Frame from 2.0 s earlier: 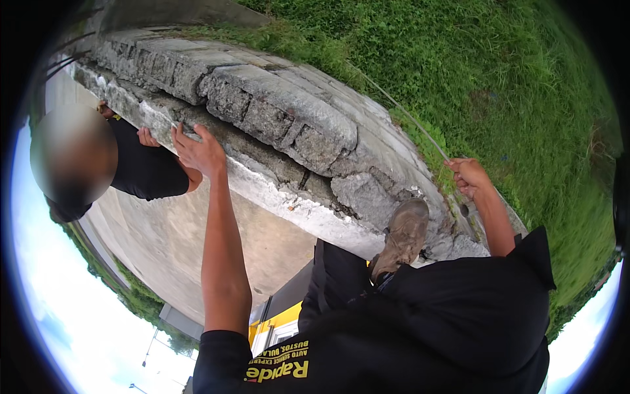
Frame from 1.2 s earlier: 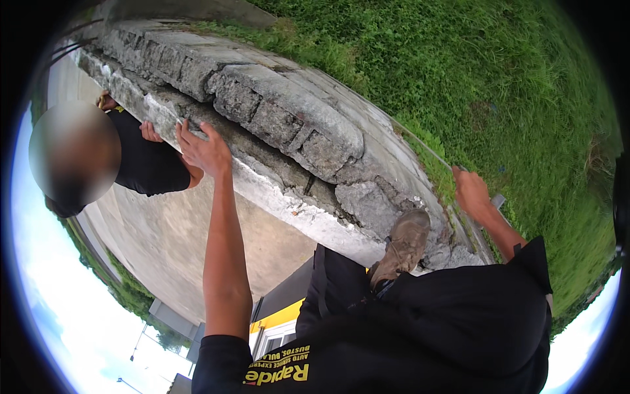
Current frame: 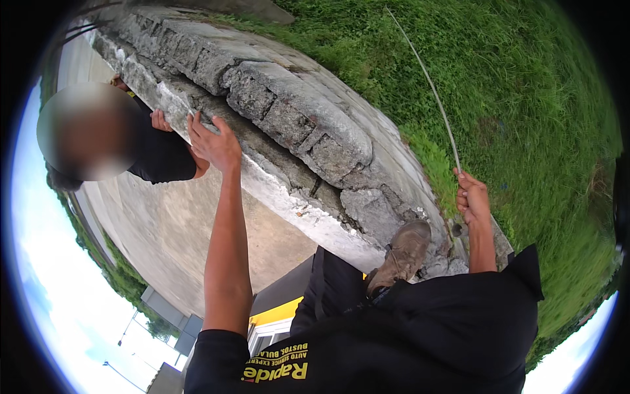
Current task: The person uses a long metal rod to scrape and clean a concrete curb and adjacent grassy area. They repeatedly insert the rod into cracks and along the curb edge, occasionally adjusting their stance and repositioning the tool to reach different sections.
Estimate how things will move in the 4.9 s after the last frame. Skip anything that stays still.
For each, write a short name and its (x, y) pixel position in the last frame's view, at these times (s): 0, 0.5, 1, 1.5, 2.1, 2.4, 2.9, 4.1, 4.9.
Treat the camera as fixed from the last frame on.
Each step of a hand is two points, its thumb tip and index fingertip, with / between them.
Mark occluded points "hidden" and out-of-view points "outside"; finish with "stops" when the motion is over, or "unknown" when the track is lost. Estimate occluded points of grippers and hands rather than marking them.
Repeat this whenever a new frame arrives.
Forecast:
long metal rod with pipe T-handle: (436, 96) (477, 77) (488, 85) (409, 140) (334, 65) (385, 55) (384, 99) (459, 80) (383, 102)
right hand: (461, 174)/(455, 169) (489, 142)/(481, 132) (495, 164)/(490, 153) (438, 170)/(435, 165) (370, 84)/(370, 88) (430, 85)/(416, 87) (440, 158)/(435, 140) (464, 143)/(464, 137) (443, 151)/(434, 136)

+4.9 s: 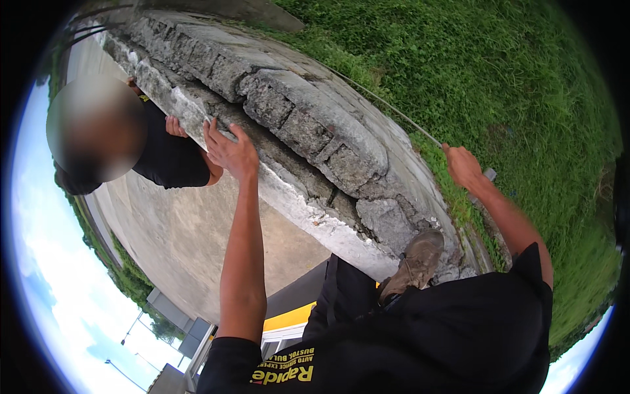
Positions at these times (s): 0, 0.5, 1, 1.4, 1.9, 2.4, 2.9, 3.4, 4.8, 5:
long metal rod with pipe T-handle: (396, 111) (362, 74) (482, 87) (488, 138) (405, 118) (360, 59) (298, 25) (445, 12) (479, 220) (486, 214)
left hand: (232, 124)/(214, 119) (232, 125)/(214, 119) (233, 124)/(214, 118) (231, 125)/(213, 120) (232, 125)/(215, 119) (232, 130)/(215, 123) (241, 123)/(223, 115) (236, 126)/(219, 119) (239, 135)/(232, 117) (212, 77)/(204, 71)
right hand: (454, 160)/(446, 146) (393, 98)/(390, 97) (485, 118)/(481, 117) (485, 183)/(481, 184) (448, 176)/(451, 178) (427, 96)/(433, 96) (324, 29)/(326, 34) (474, 49)/(477, 59) (480, 260)/(471, 257) (487, 259)/(475, 253)

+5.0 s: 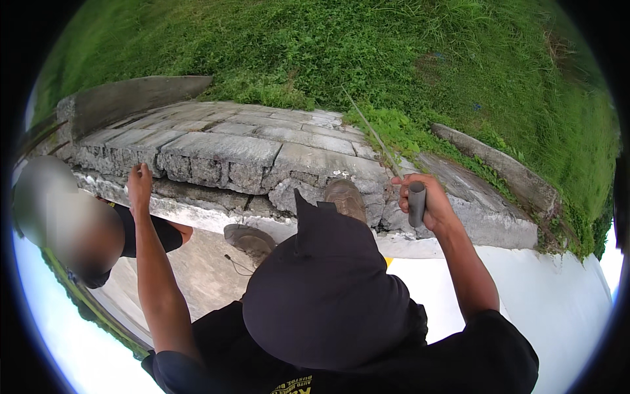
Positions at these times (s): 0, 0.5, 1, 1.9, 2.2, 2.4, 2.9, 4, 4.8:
long metal rod with pipe T-handle: (376, 138) (373, 96) (366, 89) (357, 81) (376, 64) (378, 105) (376, 68) (389, 100) (337, 88)
left hand: (145, 162)/(141, 161) (408, 122)/(403, 116) (317, 42)/(321, 68) (341, 82)/(330, 52) (362, 65)/(351, 59) (354, 69)/(349, 57) (290, 46)/(289, 39) (371, 65)/(370, 51) (324, 19)/(298, 22)
right hand: (406, 177)/(394, 178) (448, 121)/(419, 125) (300, 100)/(305, 91) (326, 110)/(326, 109) (363, 118)/(366, 117) (394, 119)/(400, 121) (411, 73)/(420, 76) (396, 111)/(404, 116) (346, 94)/(355, 100)

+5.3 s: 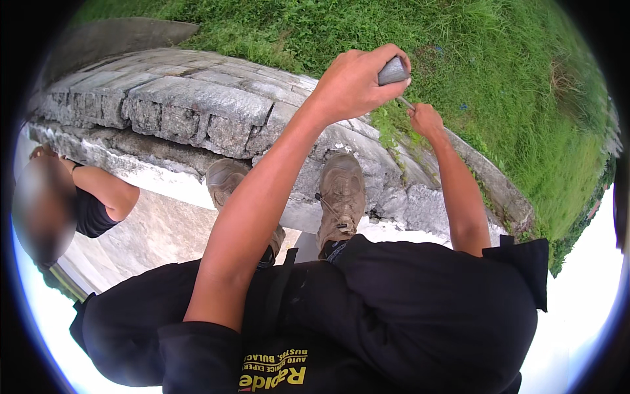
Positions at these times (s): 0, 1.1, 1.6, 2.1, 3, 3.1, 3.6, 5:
long metal rod with pipe T-handle: (408, 104) (458, 73) (451, 108) (366, 39) (425, 99) (408, 114) (421, 52) (426, 107)
left hand: (405, 79)/(398, 68) (440, 75)/(434, 61) (423, 85)/(415, 73) (449, 13)/outside (417, 106)/(409, 91) (399, 109)/(389, 98) (489, 24)/(458, 2) (425, 109)/(405, 100)
right hand: (410, 111)/(415, 112) (380, 92)/(386, 92) (460, 114)/(463, 117) (360, 44)/(366, 52) (411, 109)/(413, 107) (421, 118)/(421, 117) (410, 65)/(417, 70) (435, 108)/(434, 107)

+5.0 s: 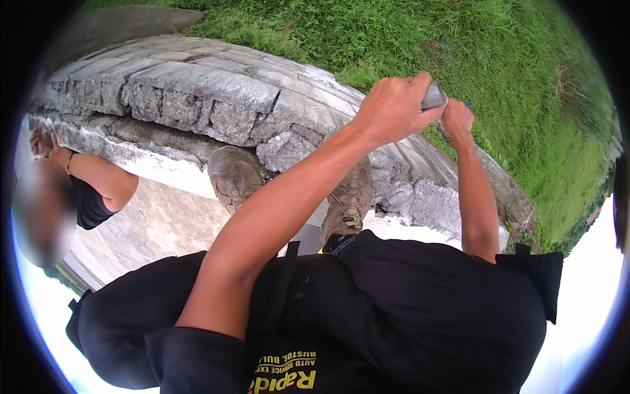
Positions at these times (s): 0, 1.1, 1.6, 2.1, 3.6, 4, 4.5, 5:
long metal rod with pipe T-handle: (439, 102) (418, 110) (412, 127) (451, 140) (440, 146) (385, 100) (361, 78) (399, 93)
left hand: (442, 104)/(422, 93) (431, 104)/(408, 99) (416, 132)/(409, 145) (295, 13)/(293, 1) (245, 170)/(251, 164) stops
right hand: (446, 105)/(445, 103) (414, 119)/(413, 116) (418, 128)/(404, 145) (451, 142)/(456, 145) (455, 141)/(452, 141) (405, 105)/(405, 107) (409, 106)/(404, 101) (456, 126)/(454, 122)

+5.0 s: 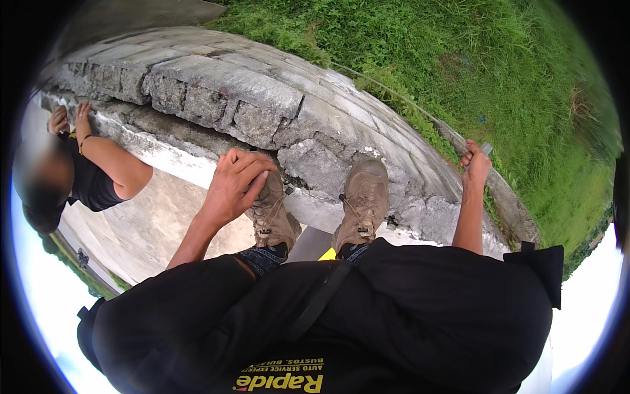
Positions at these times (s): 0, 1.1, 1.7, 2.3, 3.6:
long metal rod with pipe T-handle: (418, 108) (429, 62) (423, 144) (476, 171) (493, 198)
right hand: (471, 145)/(469, 141) (469, 136)/(470, 134) (440, 153)/(442, 150) (493, 170)/(491, 173) (496, 196)/(497, 200)

